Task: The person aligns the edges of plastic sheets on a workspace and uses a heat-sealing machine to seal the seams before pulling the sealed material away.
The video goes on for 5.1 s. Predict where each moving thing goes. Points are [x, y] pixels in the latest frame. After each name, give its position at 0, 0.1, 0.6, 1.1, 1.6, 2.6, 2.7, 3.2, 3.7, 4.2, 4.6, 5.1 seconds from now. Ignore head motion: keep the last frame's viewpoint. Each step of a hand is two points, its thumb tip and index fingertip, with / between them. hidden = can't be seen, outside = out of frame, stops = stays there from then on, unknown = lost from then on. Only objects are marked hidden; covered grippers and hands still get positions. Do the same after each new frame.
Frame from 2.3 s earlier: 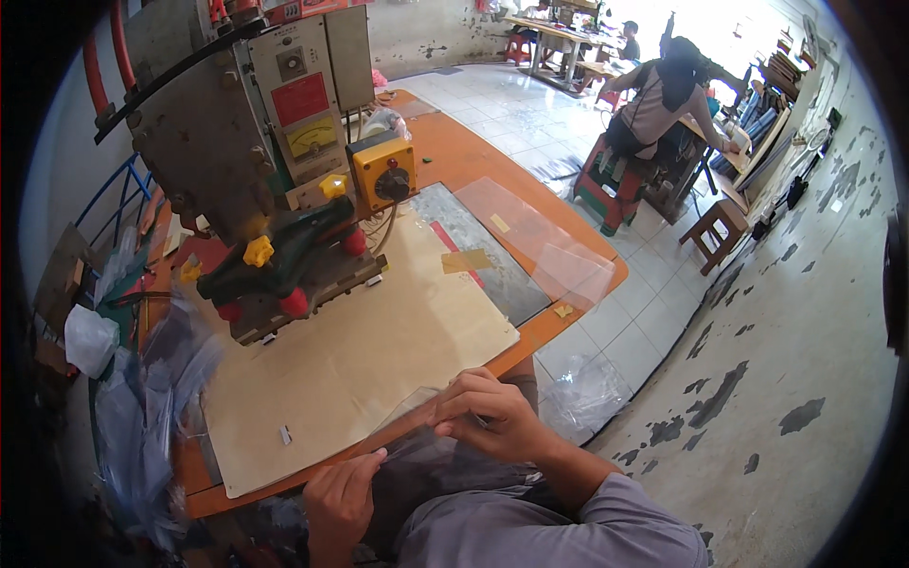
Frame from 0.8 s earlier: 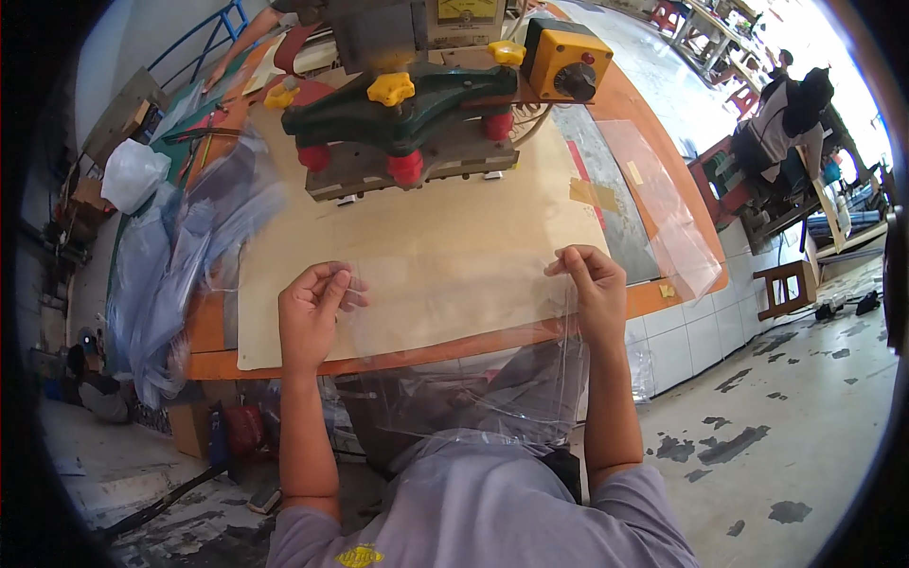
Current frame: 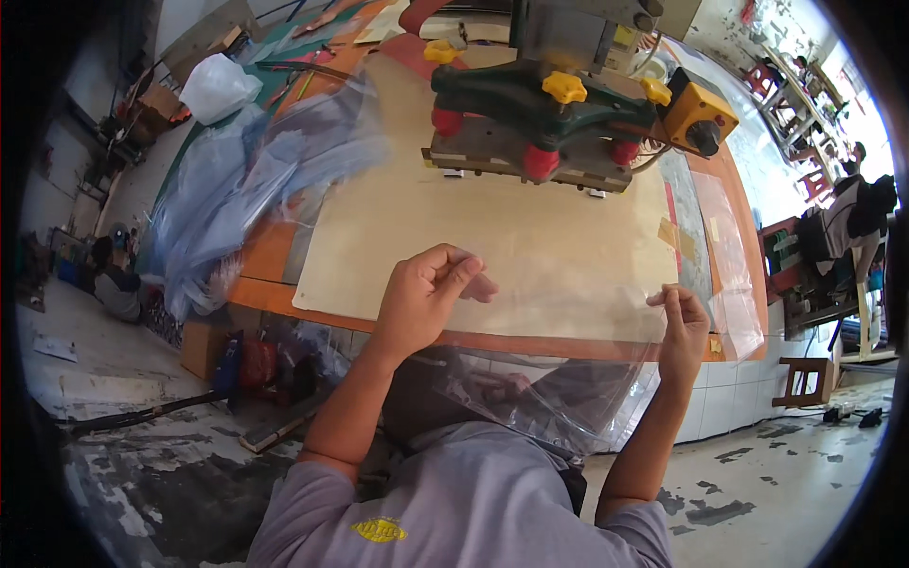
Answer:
clear plastic bag: [551, 362] [552, 362] [554, 360] [543, 353] [539, 361] [533, 359] [532, 359] [531, 333] [528, 330] [536, 362] [543, 356] [558, 353]
left hand: [475, 258]/[478, 263] [472, 251]/[477, 263] [464, 245]/[473, 261] [439, 233]/[450, 248] [413, 234]/[425, 244] [418, 234]/[432, 245] [425, 252]/[434, 260] [428, 305]/[429, 299] [427, 306]/[425, 297] [409, 286]/[417, 284] [407, 239]/[423, 248] [442, 229]/[460, 239]
right hand: [667, 286]/[660, 284] [668, 289]/[665, 284] [670, 283]/[662, 282] [677, 275]/[662, 279] [655, 285]/[649, 289] [664, 278]/[648, 285] [664, 291]/[649, 297] [626, 337]/[626, 335] [613, 340]/[618, 335] [654, 322]/[645, 325] [677, 279]/[663, 288] [701, 275]/[690, 279]

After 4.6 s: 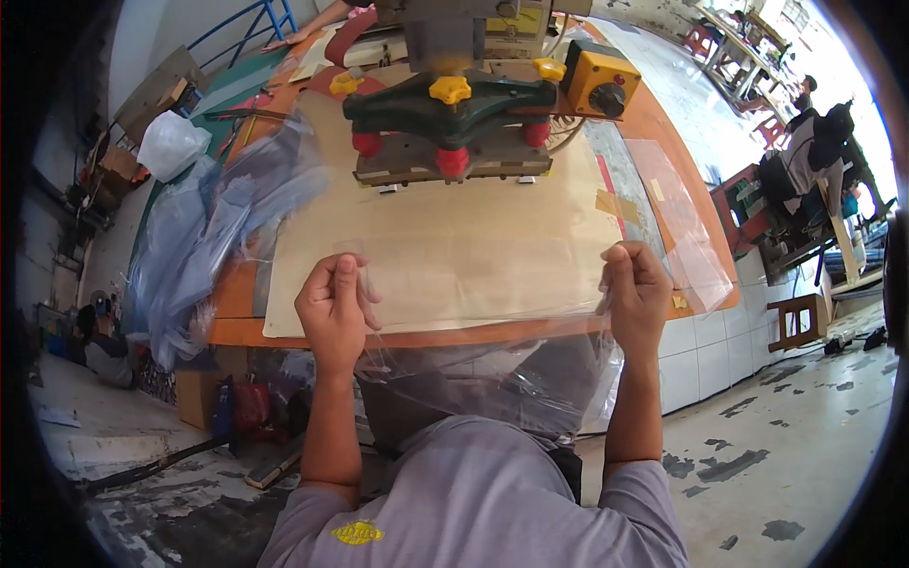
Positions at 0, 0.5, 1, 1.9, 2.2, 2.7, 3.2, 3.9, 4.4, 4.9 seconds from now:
clear plastic bag: [490, 341] [505, 336] [499, 334] [499, 323] [501, 318] [479, 296] [475, 296] [476, 291] stops
left hand: [347, 255]/[365, 261] [373, 240]/[394, 246] [355, 235]/[379, 241] [371, 231]/[393, 239] [374, 226]/[395, 236] [381, 214]/[379, 227] [383, 224]/[377, 224] [384, 243]/[378, 228] stops
right hand: [614, 243]/[604, 256] [640, 235]/[632, 242] [630, 236]/[620, 240] [633, 226]/[620, 235] [629, 224]/[617, 233] [550, 197]/[557, 208] [543, 207]/[552, 205] [547, 221]/[550, 211] [550, 215]/[556, 220] [551, 213]/[556, 223]

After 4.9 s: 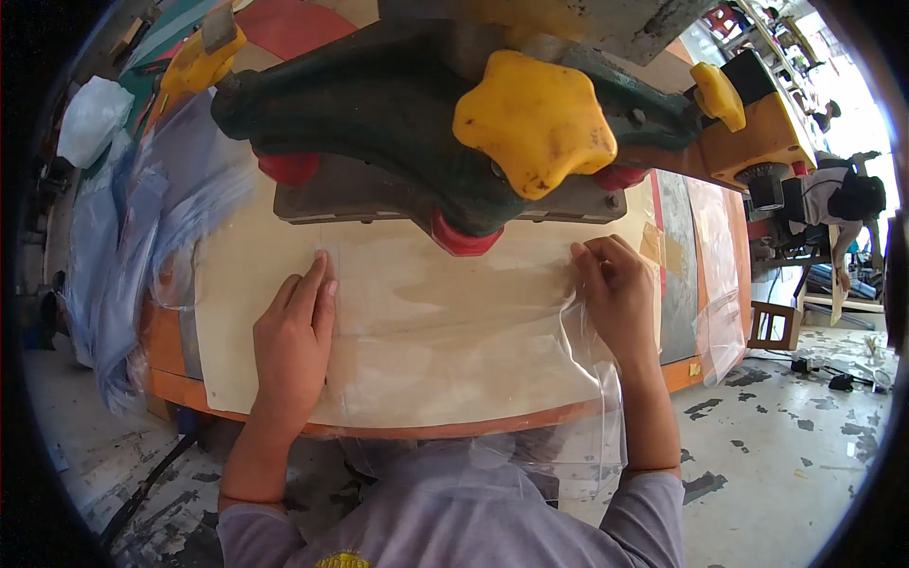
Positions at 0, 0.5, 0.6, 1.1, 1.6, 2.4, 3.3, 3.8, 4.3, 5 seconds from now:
clear plastic bag: [462, 355] [461, 358] [461, 358] [470, 358] [470, 346] [466, 343] [474, 347] [471, 351] [475, 339] [477, 336]
left hand: [331, 285]/[324, 253] [330, 285]/[324, 251] [328, 285]/[321, 254] [339, 271]/[330, 243] [336, 260]/[333, 234] [329, 244]/[336, 229] [321, 234]/[328, 222] [315, 234]/[323, 223] [330, 232]/[337, 218] [335, 231]/[340, 213]
right hand: [579, 247]/[582, 258] [577, 244]/[593, 261] [573, 243]/[590, 260] [583, 224]/[611, 243] [583, 223]/[609, 243] [590, 221]/[602, 221] [581, 217]/[604, 223] [580, 219]/[606, 225] [585, 209]/[613, 223] [592, 211]/[617, 230]

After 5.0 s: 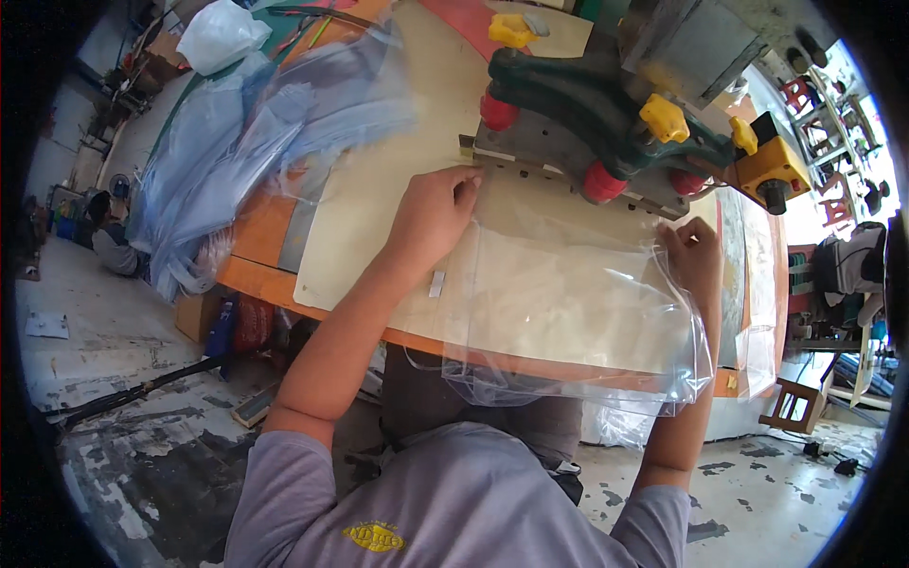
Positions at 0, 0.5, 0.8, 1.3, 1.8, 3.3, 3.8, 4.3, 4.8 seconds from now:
clear plastic bag: [568, 298] [578, 295] [578, 295] [578, 295] [578, 295] [583, 360] [595, 370] [610, 374] [702, 452]
left hand: [474, 180]/[477, 171] [371, 283]/[363, 249] [355, 302]/[350, 262] [356, 304]/[356, 265] [381, 266]/[386, 232] [446, 215]/[451, 198] [481, 241]/[452, 199] [531, 273]/[515, 203] [381, 266]/[384, 241]
right hand: [668, 226]/[685, 246] [697, 308]/[694, 298] [694, 301]/[690, 293] [690, 308]/[693, 292] [705, 288]/[693, 283] [713, 359]/[735, 329] [721, 370]/[741, 341] [724, 376]/[739, 350] [764, 480]/[778, 469]

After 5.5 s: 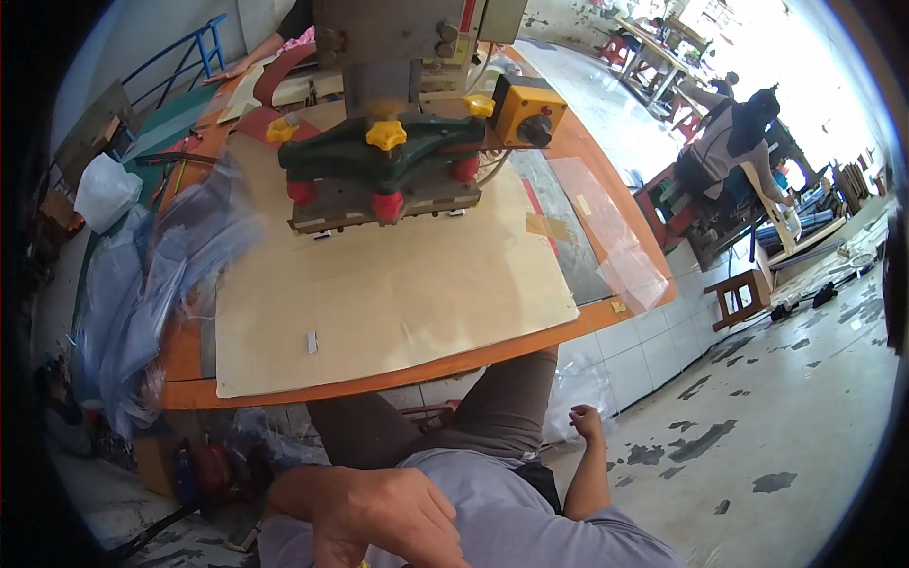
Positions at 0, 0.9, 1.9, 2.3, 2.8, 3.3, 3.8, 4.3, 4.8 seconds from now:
bunch of bluish translucent plastic sheets: [149, 301] [149, 301] [149, 301] [130, 311] [120, 309] [116, 330] [110, 350] [102, 350] [136, 309]
left hand: outside [397, 441]/[399, 419] [187, 268]/[171, 253] [169, 284]/[154, 273] [180, 285]/[148, 250] [143, 312]/[122, 287] [148, 363]/[125, 323] [109, 326]/[104, 327] [110, 363]/[102, 347]
right hand: [571, 410]/[571, 406] [576, 329]/[584, 305] [582, 334]/[589, 307] [582, 330]/[588, 300] [584, 330]/[590, 301] [584, 330]/[590, 301] [585, 326]/[590, 298] [585, 325]/[589, 297] [573, 329]/[577, 304]

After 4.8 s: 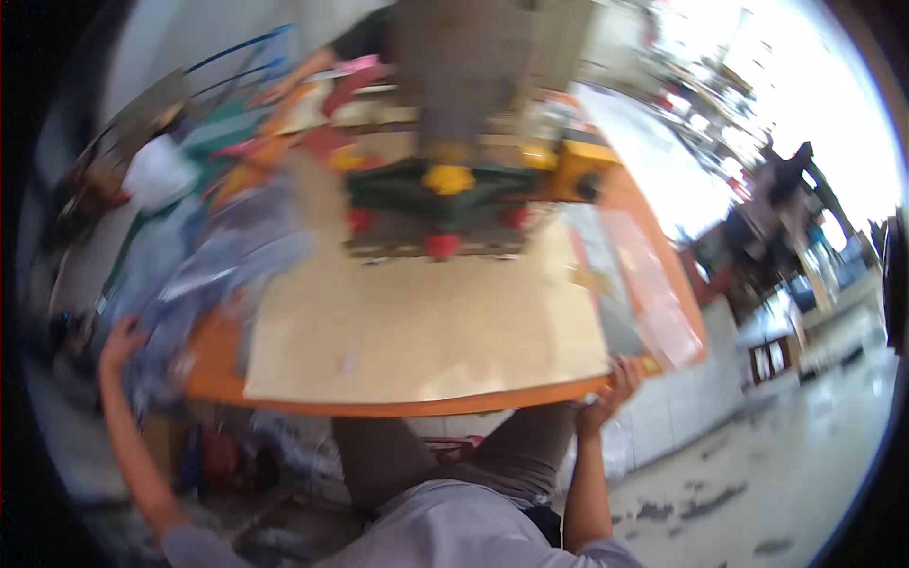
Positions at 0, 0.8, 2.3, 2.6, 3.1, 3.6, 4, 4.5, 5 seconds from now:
bunch of bluish translucent plastic sheets: [178, 291] [204, 284] [209, 281] [201, 279] [208, 272] [205, 272] [214, 273] [212, 281] [203, 279]
left hand: [138, 332]/[132, 315] [154, 325]/[150, 318] [172, 326]/[154, 308] [165, 302]/[153, 309] [160, 293]/[151, 309] [155, 283]/[151, 299] [165, 298]/[153, 305] [176, 323]/[158, 306] [162, 303]/[151, 301]

